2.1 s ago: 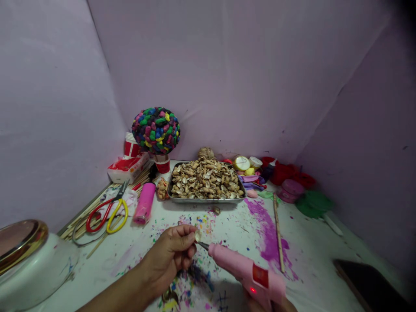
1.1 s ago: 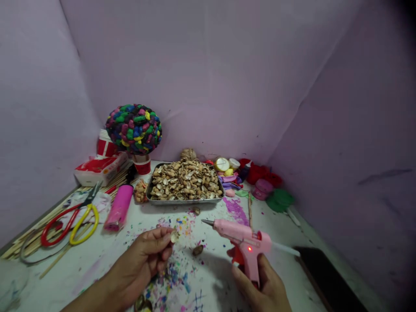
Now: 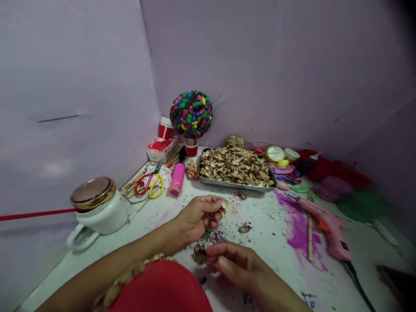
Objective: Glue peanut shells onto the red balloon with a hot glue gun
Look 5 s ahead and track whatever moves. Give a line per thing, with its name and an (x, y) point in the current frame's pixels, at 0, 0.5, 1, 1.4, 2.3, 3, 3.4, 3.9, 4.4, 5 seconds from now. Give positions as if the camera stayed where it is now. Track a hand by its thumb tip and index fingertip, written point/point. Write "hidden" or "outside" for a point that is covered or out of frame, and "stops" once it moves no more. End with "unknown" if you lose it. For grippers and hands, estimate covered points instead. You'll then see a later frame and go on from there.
red balloon partly covered with peanut shells: (156, 288) (154, 290) (159, 272) (175, 258) (214, 252) (226, 250) (220, 247) (216, 247) (225, 257) (228, 270)
pale peanut shell: (224, 205) (219, 196) (241, 175) (225, 151) (177, 209) (186, 211) (190, 212) (205, 213) (219, 229) (225, 238)
left hand: (227, 205)/(225, 204) (218, 196)/(218, 195) (241, 174)/(237, 173) (225, 153)/(222, 152) (169, 222)/(184, 217) (189, 224)/(205, 226) (182, 220)/(199, 209) (208, 203)/(205, 199) (224, 226)/(219, 221) (232, 234)/(226, 230)
right hand: (217, 259)/(206, 254) (199, 279)/(183, 266) (166, 246)/(150, 247) (228, 280)/(196, 245) (261, 256)/(246, 200) (268, 245)/(247, 200) (263, 244)/(247, 199) (261, 245)/(240, 203) (272, 233)/(238, 199) (260, 256)/(237, 200)

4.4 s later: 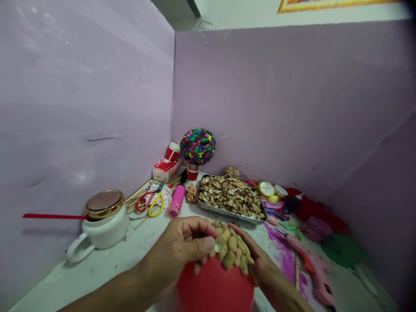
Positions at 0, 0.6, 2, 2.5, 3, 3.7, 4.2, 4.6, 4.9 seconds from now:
red balloon partly covered with peanut shells: (218, 276) (218, 283) (224, 272) (214, 266) (210, 267) (224, 281) (225, 285) (234, 284) (235, 283)
pale peanut shell: (217, 245) (222, 252) hidden hidden (199, 212) (204, 223) (209, 233) (226, 274) (225, 272)
left hand: (222, 242)/(217, 240) (227, 247)/(222, 246) (215, 272)/(224, 275) (197, 209)/(197, 211) (203, 212)/(199, 212) (210, 241)/(214, 244) (206, 231)/(209, 237) (214, 275)/(230, 282) (213, 272)/(227, 280)
right hand: (257, 258)/(232, 226) (246, 275)/(231, 227) (225, 294)/(232, 235) (259, 270)/(235, 230) (262, 292)/(232, 231) (273, 301)/(238, 233) outside/(244, 241) outside/(244, 241) outside/(244, 241)

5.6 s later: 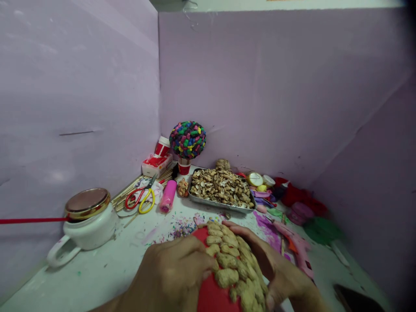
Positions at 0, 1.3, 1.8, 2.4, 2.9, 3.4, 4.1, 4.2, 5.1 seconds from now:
red balloon partly covered with peanut shells: (223, 270) (224, 273) (223, 273) (223, 270) (222, 268) (221, 273) (225, 268) (222, 266) (223, 295)
pale peanut shell: (212, 251) (215, 250) (222, 249) hidden hidden (200, 246) (212, 238) (209, 235) (231, 268)
left hand: (201, 266)/(219, 274) (220, 254)/(220, 226) (225, 262)/(220, 228) (223, 293)/(215, 233) (221, 295)/(216, 239) (191, 209)/(185, 204) (198, 206)/(201, 215) (203, 211)/(206, 219) (199, 216)/(203, 227)
right hand: outside/(235, 231) outside/(235, 230) (276, 295)/(239, 228) (232, 277)/(237, 224) (227, 260)/(229, 226) (243, 287)/(231, 232) (260, 269)/(235, 225) (259, 268)/(234, 224) (283, 310)/(243, 238)

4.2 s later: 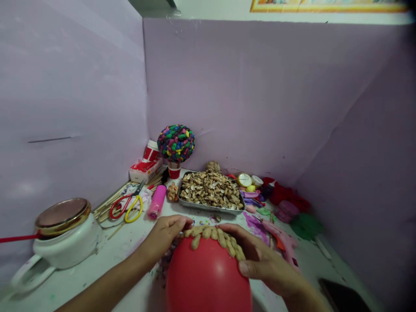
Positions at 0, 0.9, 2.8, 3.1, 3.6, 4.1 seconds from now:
red balloon partly covered with peanut shells: (209, 274) (209, 308) (178, 294) (173, 291) (150, 283) (162, 263)
pale peanut shell: (196, 242) (217, 275) (184, 258) (177, 264) (141, 286) hidden
left hand: (190, 216)/(195, 225) (183, 223)/(188, 233) (169, 219)/(164, 245) (169, 203)/(166, 202) (190, 216)/(185, 216) (202, 237)/(201, 242)
right hand: (244, 272)/(221, 228) outside/(229, 242) (221, 265)/(198, 239) (211, 266)/(193, 248) (186, 280)/(164, 267) (199, 252)/(186, 277)

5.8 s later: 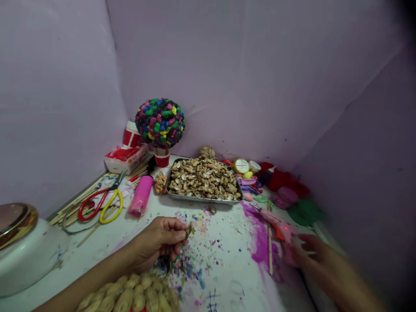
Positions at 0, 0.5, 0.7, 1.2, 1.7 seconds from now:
pink hot glue gun: (285, 231) (287, 230) (288, 230) (262, 226) (207, 215)
left hand: (189, 234)/(185, 234) (191, 232)/(186, 235) (191, 232)/(186, 234) (187, 230)/(185, 233) (188, 240)/(187, 249)

